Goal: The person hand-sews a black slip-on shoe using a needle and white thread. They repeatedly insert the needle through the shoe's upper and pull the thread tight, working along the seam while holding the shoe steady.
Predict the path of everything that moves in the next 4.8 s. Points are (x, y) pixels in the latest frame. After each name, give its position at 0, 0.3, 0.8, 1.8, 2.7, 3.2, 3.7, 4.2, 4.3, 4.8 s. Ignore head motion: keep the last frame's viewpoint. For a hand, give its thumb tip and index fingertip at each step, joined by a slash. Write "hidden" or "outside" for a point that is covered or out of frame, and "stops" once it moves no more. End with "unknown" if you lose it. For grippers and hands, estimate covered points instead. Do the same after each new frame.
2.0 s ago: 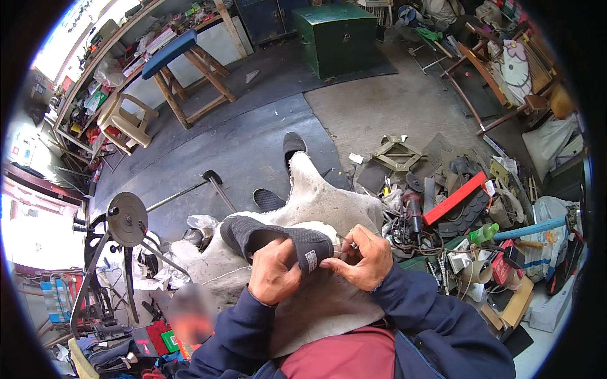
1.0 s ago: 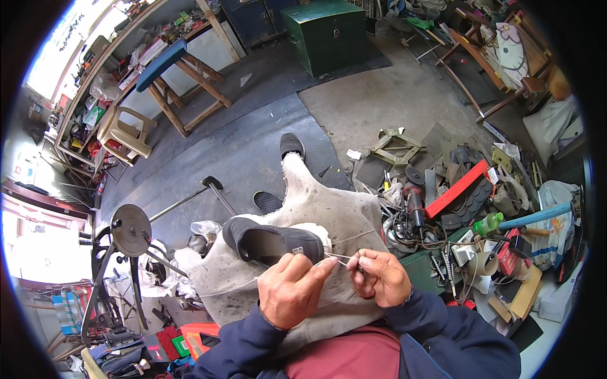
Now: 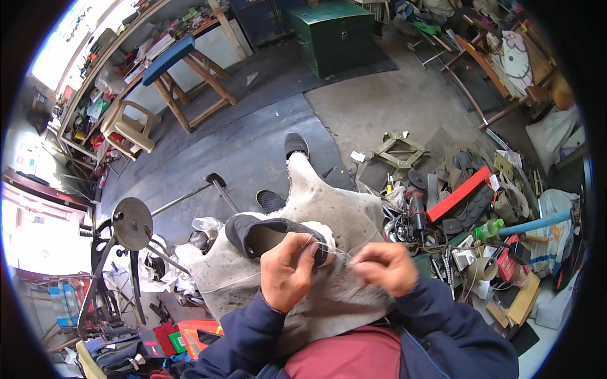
black slip-on shoe with white sole: (277, 237) (276, 238) (274, 239) (279, 241) (280, 236) (277, 236) (279, 234) (283, 230) (283, 228) (282, 224)
sewing awl needle: (355, 268) (458, 219) (391, 246) (345, 250) (345, 250) (342, 255) (344, 252) (369, 241) (383, 224) (339, 238)
white thread: (336, 251) (367, 238) (348, 248) (275, 257) (248, 252) (249, 257) (218, 269) (219, 270) (349, 229) (218, 269)
left hand: (314, 246)/(312, 243) (317, 247)/(315, 243) (314, 244)/(316, 242) (219, 240)/(238, 242) (167, 242)/(182, 245) (172, 249)/(182, 247) (205, 261)/(188, 249) (317, 257)/(318, 240) (316, 249)/(317, 234) (313, 238)/(311, 225)
right hand: (371, 256)/(363, 259) (460, 201)/(452, 193) (375, 245)/(371, 253) (323, 265)/(346, 251) (322, 260)/(348, 252) (323, 258)/(347, 258) (322, 259)/(349, 254) (351, 239)/(360, 230) (370, 227)/(375, 210) (348, 257)/(337, 230)

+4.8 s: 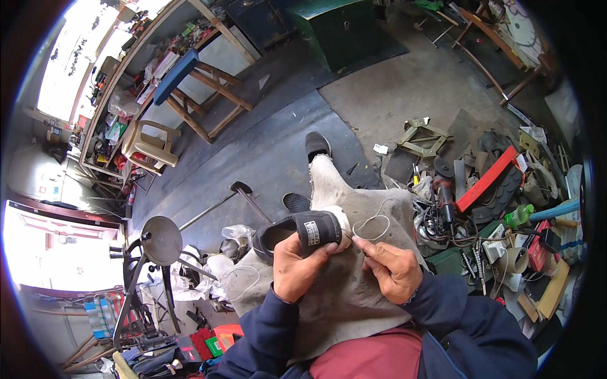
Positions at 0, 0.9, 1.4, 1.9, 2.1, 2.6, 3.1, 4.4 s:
black slip-on shoe with white sole: (302, 234) (300, 241) (293, 243) (294, 245) (292, 246) (292, 243) (290, 243) (316, 260)
sewing awl needle: (360, 244) (355, 245) (360, 242) (363, 240) (371, 238) (372, 230) (368, 227) (403, 206)
left hand: (333, 246)/(331, 232) (338, 251)/(339, 242) (345, 252)/(340, 241) (345, 249)/(338, 247) (347, 249)/(342, 240) (353, 241)/(341, 239) (350, 240)/(338, 238) (379, 243)/(374, 215)
right hand: (371, 263)/(357, 237) (371, 252)/(352, 243) (374, 249)/(360, 240) (371, 246)/(363, 233) (376, 242)/(370, 234) (378, 234)/(373, 227) (375, 231)/(372, 225) (405, 211)/(403, 208)

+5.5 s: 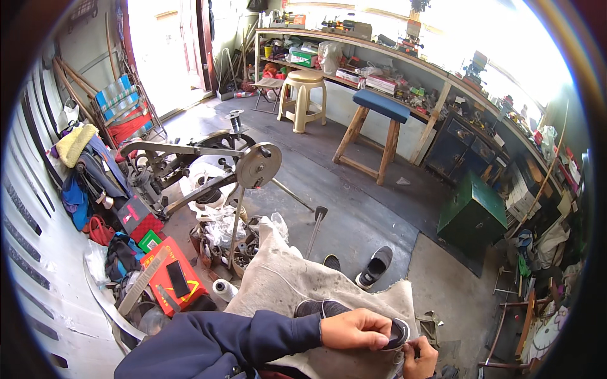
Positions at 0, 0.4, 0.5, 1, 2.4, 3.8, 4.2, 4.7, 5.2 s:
black slip-on shoe with white sole: (341, 315) (345, 319) (345, 319) (343, 319) (345, 319) (365, 316) (361, 313) (357, 312) (353, 313)
sewing awl needle: (408, 344) (407, 344) (407, 343) (406, 347) (399, 346) (384, 355) (428, 376) (404, 349) (423, 349)
white thread: (322, 305) (321, 302) (321, 302) (318, 301) (283, 291) (378, 339) (403, 346) (386, 341) (391, 342)
left hand: (381, 345)/(380, 342) (381, 332)/(382, 331) (387, 332)/(388, 331) (381, 341)/(386, 342) (369, 336)/(383, 330) (391, 334)/(397, 332) (393, 329)/(397, 326) stops
right hand: (406, 344)/(408, 344) (405, 344)/(407, 345) (406, 343)/(407, 343) (397, 345)/(405, 344) (382, 342)/(392, 350) (382, 358)/(386, 346) outside/(432, 375) (397, 346)/(405, 340) (426, 343)/(416, 340)

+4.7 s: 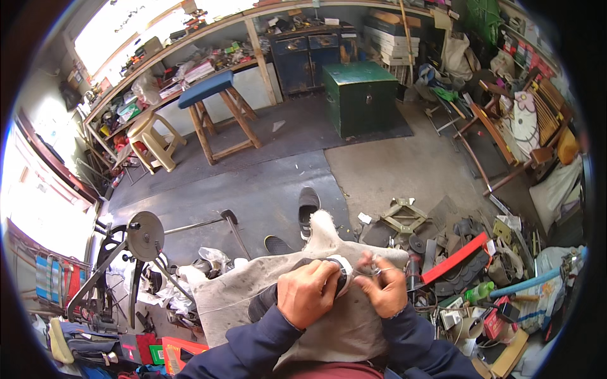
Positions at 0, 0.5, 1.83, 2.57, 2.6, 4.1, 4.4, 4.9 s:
black slip-on shoe with white sole: (302, 277) (300, 281) (301, 291) (302, 284) (302, 284) (299, 291) stops
sewing awl needle: (375, 271) (387, 262) (415, 269) (351, 298) (351, 298) (353, 287) (351, 285) (360, 285)
white thread: (358, 273) (359, 274) (222, 311) (229, 293) stops
left hand: (337, 274)/(336, 269) (332, 274)/(335, 266) (204, 289)/(195, 277) (332, 291)/(332, 278) (332, 291)/(332, 278) (337, 290)/(339, 283) (339, 291)/(340, 281) (316, 300)/(318, 291)
right hand: (365, 274)/(367, 263) (386, 255)/(371, 260) (404, 268)/(408, 268) (355, 310)/(351, 289) (355, 310)/(351, 289) (359, 295)/(347, 284) (352, 292)/(353, 283) (357, 294)/(359, 284)

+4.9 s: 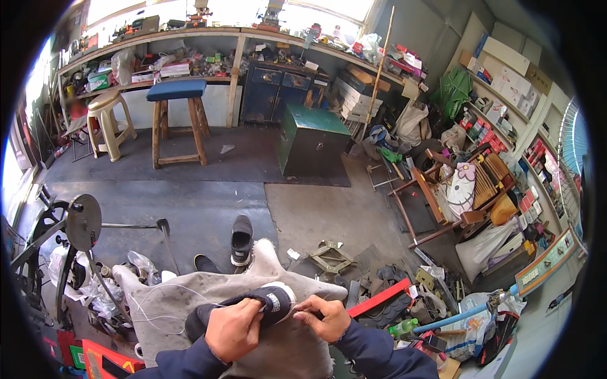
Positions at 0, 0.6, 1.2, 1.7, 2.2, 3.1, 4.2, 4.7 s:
black slip-on shoe with white sole: (242, 308) (243, 310) (238, 305) (237, 307) (237, 305) (246, 312) (257, 296) (260, 296)
sewing awl needle: (298, 309) (297, 305) (296, 301) (302, 305) (320, 312) (301, 292) (298, 309) (293, 310)
white thread: (161, 303) (160, 317) (182, 318) (179, 318) (306, 305) (209, 302) (273, 307) (270, 303)
left hand: (261, 317)/(262, 309) (242, 317)/(245, 321) (262, 305)/(273, 296) (262, 309)/(271, 305) (278, 305)/(276, 299) (213, 293)/(198, 309) (280, 305)/(286, 303) (275, 295)/(278, 291)
right hand: (295, 317)/(297, 308) (296, 311)/(297, 306) (291, 303)/(296, 300) (282, 313)/(305, 306) (326, 317)/(311, 292) (271, 304)/(295, 297) (305, 309)/(292, 306) (296, 315)/(290, 308)

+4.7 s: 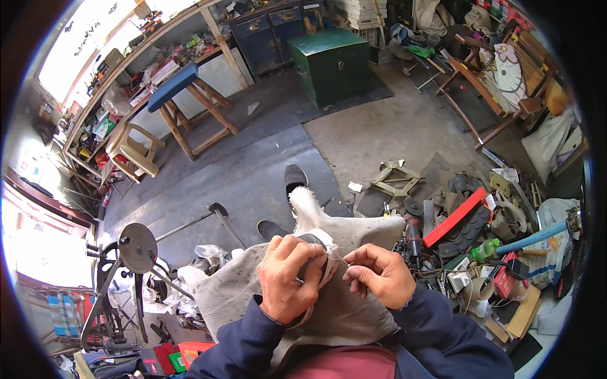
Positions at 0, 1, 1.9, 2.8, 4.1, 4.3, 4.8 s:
black slip-on shoe with white sole: (305, 261) (306, 261) (300, 279) (301, 278) (303, 270) (303, 270) (298, 273)
sewing awl needle: (349, 266) (366, 247) (358, 244) (382, 243) (342, 272) (343, 268) (350, 264)
white thread: (336, 254) (332, 246) (268, 265) (234, 281) (225, 285) stops
left hand: (319, 257)/(319, 254) (318, 254)/(316, 250) (207, 248)/(226, 240) (182, 280)/(180, 276) (325, 277)/(320, 267) (327, 275)/(322, 265) (334, 269)/(333, 255)
right hand: (352, 272)/(346, 264) (357, 255)/(358, 242) (325, 271)/(353, 251) (362, 239)/(368, 242) (355, 289)/(341, 268) (359, 280)/(342, 266) (361, 271)/(346, 262)

